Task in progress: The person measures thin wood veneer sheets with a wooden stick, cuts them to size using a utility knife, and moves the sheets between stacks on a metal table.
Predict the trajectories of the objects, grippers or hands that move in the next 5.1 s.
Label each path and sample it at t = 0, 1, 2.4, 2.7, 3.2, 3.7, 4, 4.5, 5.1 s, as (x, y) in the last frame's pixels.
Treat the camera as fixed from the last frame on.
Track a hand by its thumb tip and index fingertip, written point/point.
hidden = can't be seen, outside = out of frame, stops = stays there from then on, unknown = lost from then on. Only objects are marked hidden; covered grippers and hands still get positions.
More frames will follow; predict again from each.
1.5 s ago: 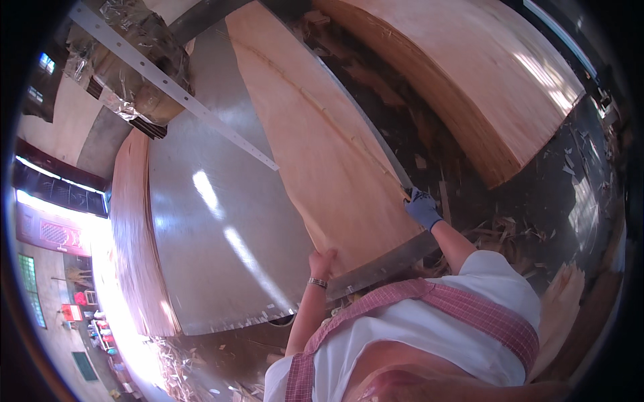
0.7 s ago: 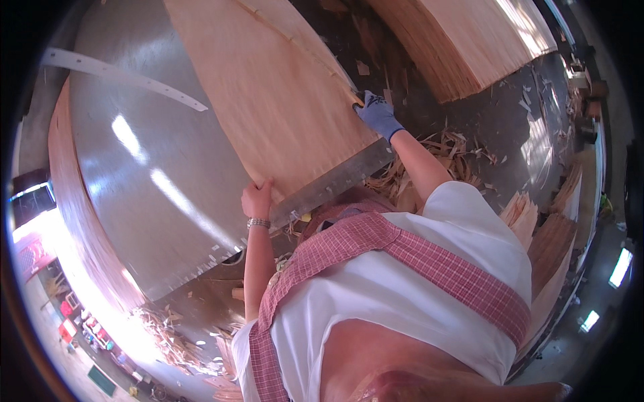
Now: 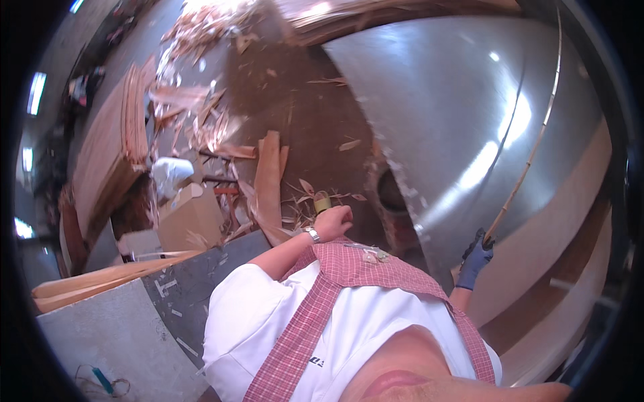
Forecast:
long bamboo stick: (538, 141) outside (226, 185) (239, 176) (238, 187) (205, 188) (185, 139) (183, 107) (187, 93)
wide wrinkled veneer sheet: (268, 186) (268, 186) (268, 186) (268, 186) (220, 187) (206, 132) (201, 98) (182, 76) (131, 82)
left hand: (351, 222)/(348, 218) outside (242, 132)/(252, 148) (260, 170)/(278, 179) (256, 159)/(262, 157) (252, 82)/(257, 81) (241, 67)/(244, 65) (202, 55)/(206, 56) (158, 92)/(159, 97)
right hand: (481, 231)/(478, 240) (308, 40)/(312, 46) (189, 116)/(186, 115) (195, 112)/(193, 113) (191, 121)/(188, 121) (170, 102)/(168, 103) (160, 69)/(160, 68) (169, 70)/(170, 72) (178, 55)/(180, 59)

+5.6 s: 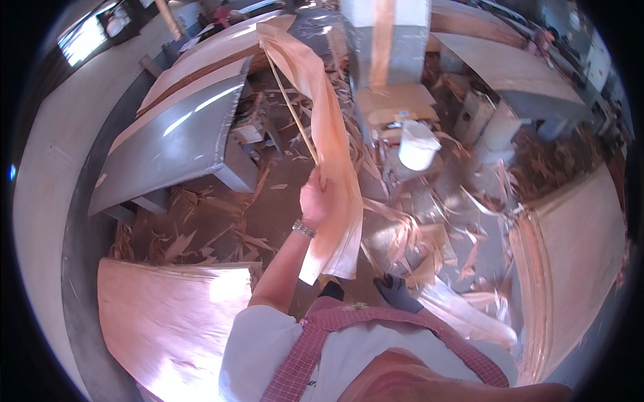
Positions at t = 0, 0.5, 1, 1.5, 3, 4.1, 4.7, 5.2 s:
long bamboo stick: (307, 141) (249, 141) (194, 99) (176, 106) (179, 121) (181, 111) (166, 122) (168, 116)
wide wrinkled veneer sheet: (330, 136) (198, 117) (171, 118) (166, 127) (178, 102) (173, 104) (163, 118) (158, 96)
left hand: (330, 180)/(325, 165) (202, 149)/(201, 148) (192, 139)/(192, 141) (192, 140)/(194, 141) (183, 151)/(184, 154) (191, 151)/(191, 155) (175, 162)/(176, 164) (173, 117)/(167, 121)
right hand: (376, 283)/(385, 284) (289, 169)/(294, 162) (239, 94)/(242, 89) (217, 100)/(220, 98) (249, 93)/(253, 95) (246, 88)/(250, 88) (208, 109)/(214, 110) (224, 95)/(225, 95)

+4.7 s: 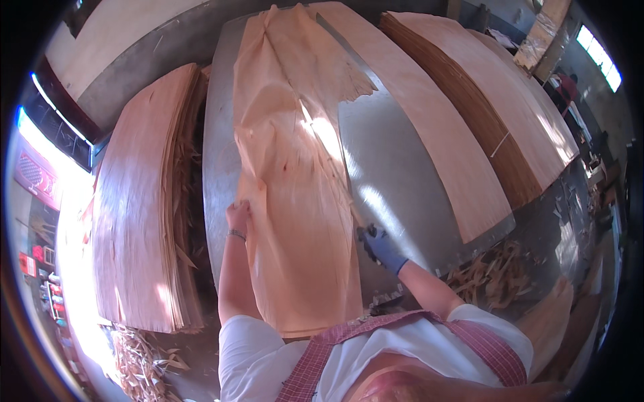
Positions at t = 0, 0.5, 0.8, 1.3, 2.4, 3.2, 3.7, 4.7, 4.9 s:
long bamboo stick: (314, 136) (326, 136) (381, 237) hidden hidden hidden hidden (367, 184) (358, 171)
wide wrinkled veneer sheet: (294, 151) (302, 131) (340, 132) (367, 130) (379, 121) (341, 110) (335, 107) (304, 124) (295, 124)
utility knife: hidden hidden hidden hidden (421, 222) (376, 212) (393, 203) (392, 233) (385, 226)
left hand: (248, 205)/(248, 205) (301, 181)/(293, 165) (382, 167)/(387, 154) (413, 167)/(413, 163) (375, 181)/(363, 182) (326, 191)/(319, 192) (308, 179)/(305, 181) (271, 198)/(269, 199) (259, 194)/(258, 195)
right hand: (364, 236)/(368, 246) (392, 276)/(396, 270) (397, 271)/(395, 270) (411, 255)/(404, 263) (420, 224)/(422, 220) (370, 211)/(371, 213) (387, 204)/(391, 196) (384, 234)/(389, 236) (382, 229)/(388, 225)

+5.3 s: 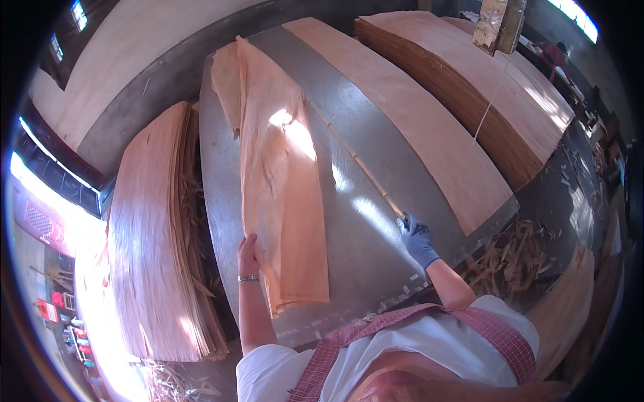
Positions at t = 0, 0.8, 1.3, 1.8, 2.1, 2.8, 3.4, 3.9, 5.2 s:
long bamboo stick: (347, 151) (397, 110) (418, 103) (432, 103) (426, 90) (442, 85) (441, 64) (432, 51) (401, 5)
wide wrinkled veneer sheet: (280, 156) (319, 113) (339, 112) (334, 130) (343, 130) (344, 132) (374, 108) (355, 105) (276, 127)
utility knife: (406, 222) (461, 166) (471, 150) (487, 144) (464, 124) hidden hidden (489, 90) (374, 28)
left hand: (253, 236)/(254, 236) (306, 204)/(310, 208) (327, 207)/(330, 209) (307, 242)/(310, 238) (327, 233)/(327, 231) (373, 221)/(370, 223) (436, 208)/(427, 213) (435, 212)/(426, 216) (340, 52)/(337, 55)
right hand: (401, 224)/(405, 216) (457, 166)/(458, 160) (468, 148)/(469, 143) (483, 142)/(483, 136) (466, 127)/(467, 121) (497, 129)/(496, 120) (484, 98)/(482, 93) (488, 88)/(487, 86) (374, 28)/(371, 26)

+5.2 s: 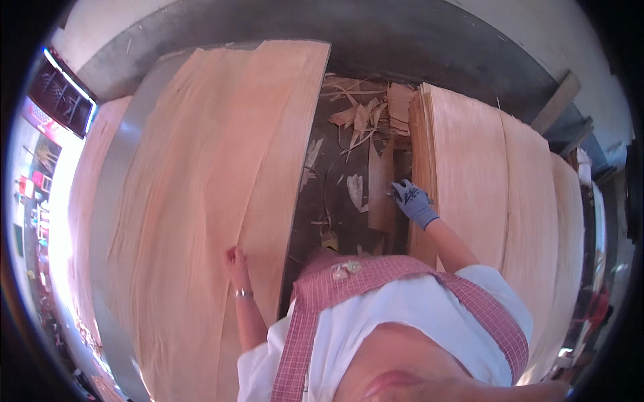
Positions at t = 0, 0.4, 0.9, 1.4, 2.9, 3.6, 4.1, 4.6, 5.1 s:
wide wrinkled veneer sheet: (186, 216) (186, 216) (186, 216) (186, 216) (175, 56) (160, 59) (166, 53) (177, 61) (182, 100)
utility knife: (393, 191) (420, 125) (311, 45) (216, 22) (158, 6) (163, 12) (198, 28) (182, 36) (174, 35)
torn veneer strip: hidden hidden hidden hidden (151, 47) (150, 50) (191, 44) hidden hidden
left hand: (240, 249)/(237, 247) (284, 113)/(286, 117) (301, 87)/(284, 82) (295, 81)/(289, 93) (271, 58)/(279, 63) (177, 55)/(178, 60) (175, 50)/(183, 53) (208, 41)/(212, 45) (293, 60)/(289, 66)
right hand: (395, 192)/(395, 180) (412, 110)/(415, 108) (313, 41)/(309, 39) (211, 51)/(207, 48) (149, 44)/(154, 43) (152, 43)/(154, 48) (201, 35)/(198, 35) (175, 54)/(177, 57) (180, 69)/(178, 73)

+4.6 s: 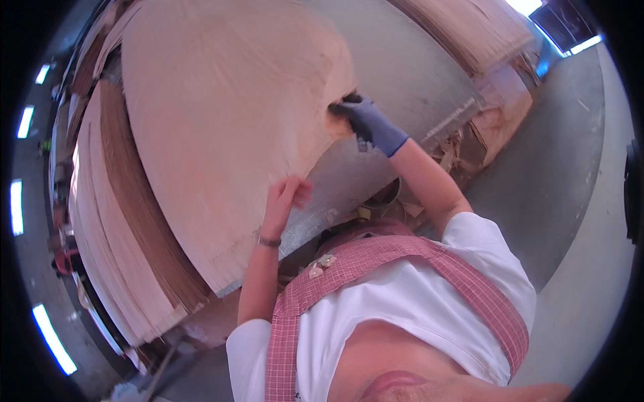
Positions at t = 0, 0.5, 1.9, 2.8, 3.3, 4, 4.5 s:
wide wrinkled veneer sheet: (241, 100) (237, 95) (271, 128) (290, 147) (282, 128) (262, 89) (272, 85)
utility knife: (360, 131) (380, 111) (310, 279) (310, 279) (310, 279) hidden hidden
left hand: (294, 175)/(309, 182) (218, 249)/(224, 241) (233, 260)/(239, 258) (252, 255)/(248, 265) stops
right hand: (337, 102)/(334, 106) (384, 116)/(386, 112) (426, 99)/(425, 102) (433, 111)/(437, 108) (405, 117)/(419, 100) (399, 116)/(398, 101) (408, 106)/(416, 89)

